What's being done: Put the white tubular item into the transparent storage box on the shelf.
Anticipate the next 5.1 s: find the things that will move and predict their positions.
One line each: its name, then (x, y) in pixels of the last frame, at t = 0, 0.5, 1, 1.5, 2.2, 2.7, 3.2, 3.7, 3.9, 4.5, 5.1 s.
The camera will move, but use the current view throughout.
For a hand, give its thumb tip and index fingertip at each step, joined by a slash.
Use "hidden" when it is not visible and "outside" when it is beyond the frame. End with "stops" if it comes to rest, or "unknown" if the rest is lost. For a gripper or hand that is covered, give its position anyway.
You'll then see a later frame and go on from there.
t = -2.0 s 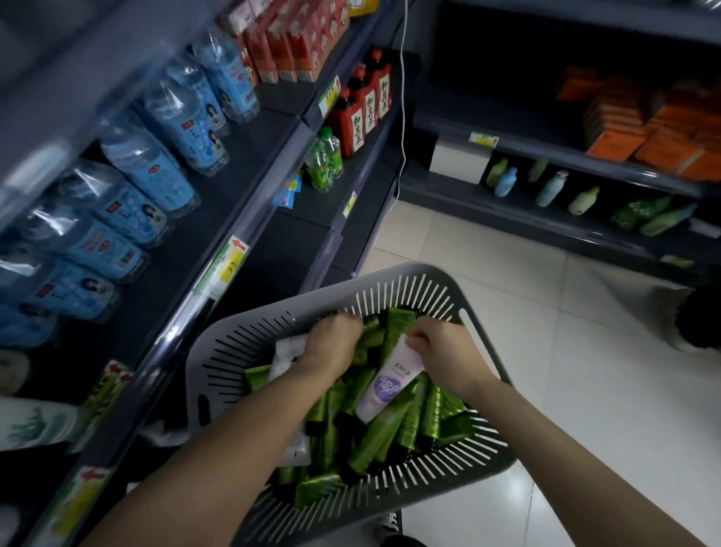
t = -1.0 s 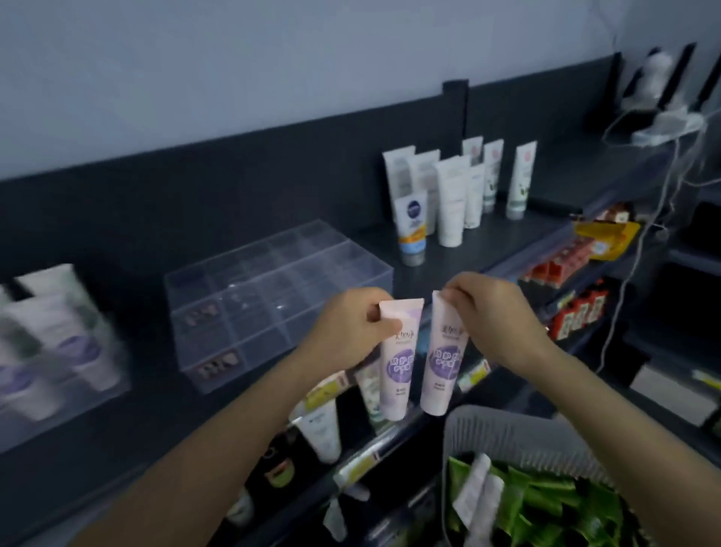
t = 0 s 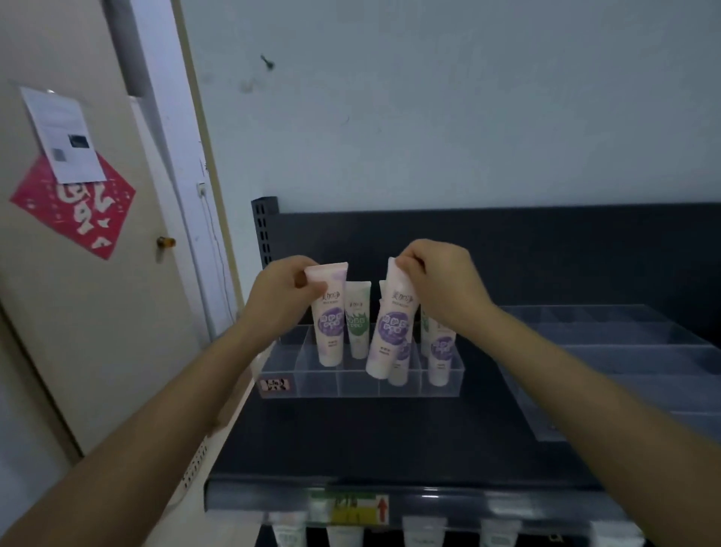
white tube with purple label: (392, 320) (355, 328) (355, 339) hidden hidden hidden hidden hidden hidden hidden hidden
white tube with purple label: (328, 314) (318, 328) (316, 338) stops
left hand: (324, 279)/(324, 275) (315, 302)/(319, 296) (317, 318)/(316, 296) (422, 339)/(410, 300) outside outside outside outside outside outside outside
right hand: (398, 253)/(402, 271) (361, 286)/(360, 293) (360, 300)/(355, 303) (461, 303)/(457, 291) outside outside outside outside outside outside outside

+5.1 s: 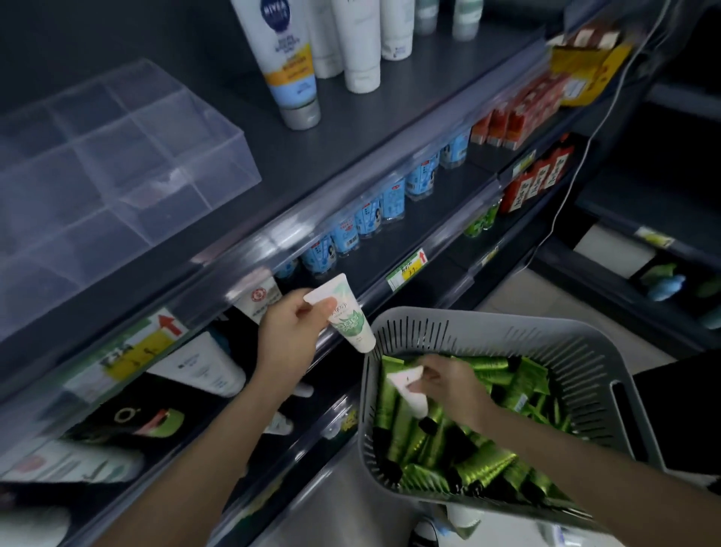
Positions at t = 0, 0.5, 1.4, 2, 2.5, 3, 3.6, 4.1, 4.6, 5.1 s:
white tube with green label: (344, 314) (309, 286) outside hidden outside outside stops
white tube with purple label: (410, 390) (389, 315) outside hidden hidden hidden hidden outside outside outside
left hand: (331, 298)/(336, 299) (265, 269)/(262, 282) unknown
right hand: (412, 386)/(414, 380) (398, 274)/(387, 267) unknown

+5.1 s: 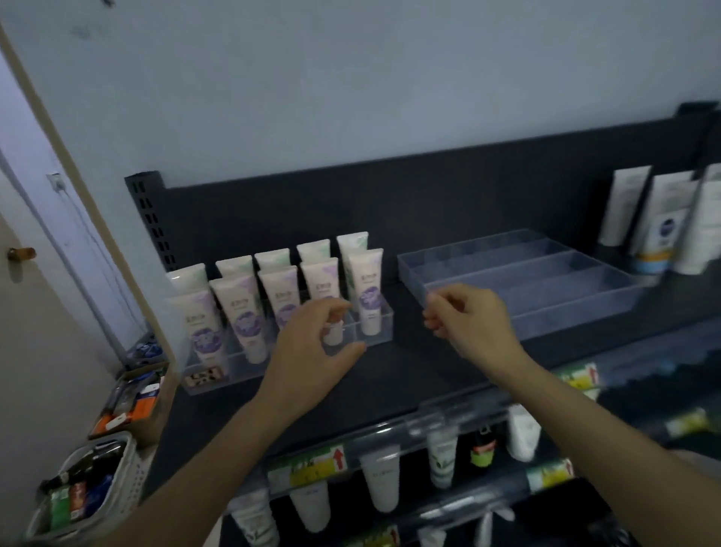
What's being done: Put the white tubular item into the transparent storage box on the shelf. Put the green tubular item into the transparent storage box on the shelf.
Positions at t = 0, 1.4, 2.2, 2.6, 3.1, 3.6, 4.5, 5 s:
green tube with black cap: hidden outside outside outside outside (506, 205) (428, 227) (422, 235)
green tube with black cap: hidden hidden hidden outside outside (652, 194) (468, 220) (466, 224)
left hand: (366, 342)/(353, 304) outside outside outside outside (507, 196)/(489, 197) (416, 226)/(413, 214) (414, 226)/(407, 216)
right hand: (433, 296)/(426, 312) outside outside outside outside (615, 171)/(608, 180) (465, 207)/(453, 209) (463, 213)/(451, 206)

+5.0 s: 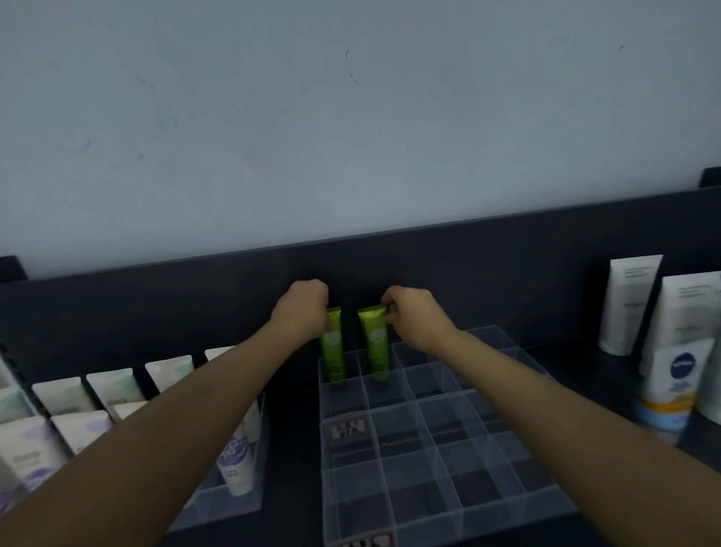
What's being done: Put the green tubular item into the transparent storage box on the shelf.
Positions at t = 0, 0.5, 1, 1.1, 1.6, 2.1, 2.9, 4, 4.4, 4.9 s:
green tube with black cap: (376, 342) (371, 339) (365, 322) stops
green tube with black cap: hidden hidden hidden hidden hidden hidden outside outside (652, 454) (355, 335)
green tube with black cap: hidden hidden hidden hidden hidden outside outside outside outside (431, 327)
left hand: (328, 328)/(323, 312) (314, 324)/(310, 308) (423, 361)/(409, 319) (493, 399)/(475, 350) outside outside outside outside (629, 370)/(621, 373) (357, 284)/(354, 285)
right hand: (397, 311)/(385, 300) (389, 301)/(380, 305) (474, 343)/(469, 316) (550, 389)/(541, 356) outside outside outside outside outside (416, 340)/(428, 323)

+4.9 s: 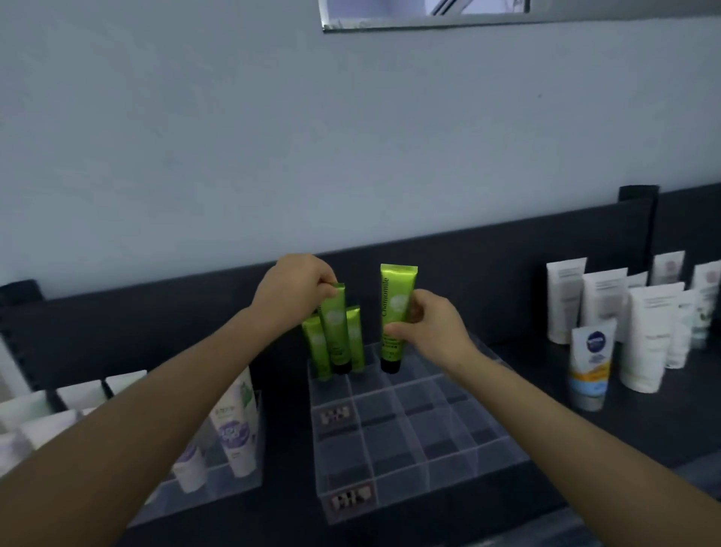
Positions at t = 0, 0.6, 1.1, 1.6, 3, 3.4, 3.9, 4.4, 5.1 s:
green tube with black cap: (336, 328) (315, 345) (319, 354) (329, 358) stops
green tube with black cap: (394, 317) (355, 324) (354, 344) stops
green tube with black cap: outside outside outside outside outside outside outside outside (710, 505)
left hand: (336, 287)/(333, 289) (314, 313)/(311, 315) (316, 325)/(309, 328) (346, 330)/(336, 306) outside outside outside outside (691, 456)/(675, 446)
right hand: (384, 330)/(394, 316) (351, 336)/(356, 323) (355, 359)/(362, 343) (388, 356)/(394, 333) outside outside outside outside outside

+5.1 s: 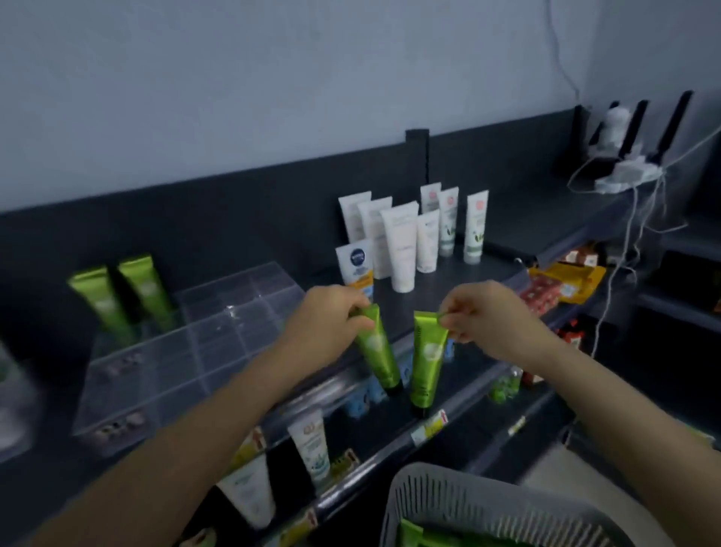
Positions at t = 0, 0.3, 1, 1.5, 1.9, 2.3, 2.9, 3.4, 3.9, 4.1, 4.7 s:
green tube with black cap: (377, 347) (260, 280) (173, 253) (183, 269) (184, 271) (183, 270) (183, 270) hidden hidden hidden hidden
green tube with black cap: (427, 362) (325, 290) (213, 248) (218, 262) (220, 261) (221, 259) (221, 259) hidden hidden hidden hidden
left hand: (370, 319)/(365, 315) (254, 245)/(250, 244) (169, 225)/(161, 228) (178, 245)/(162, 243) (158, 242)/(165, 248) (172, 236)/(163, 234) (328, 315)/(319, 297) (454, 499)/(446, 478) outside outside (424, 536)/(425, 539)
right hand: (445, 320)/(450, 330) (344, 247)/(341, 250) (224, 221)/(219, 225) (226, 235)/(222, 239) (229, 234)/(223, 237) (240, 231)/(240, 218) (371, 306)/(373, 293) (541, 544)/(537, 544) outside outside outside

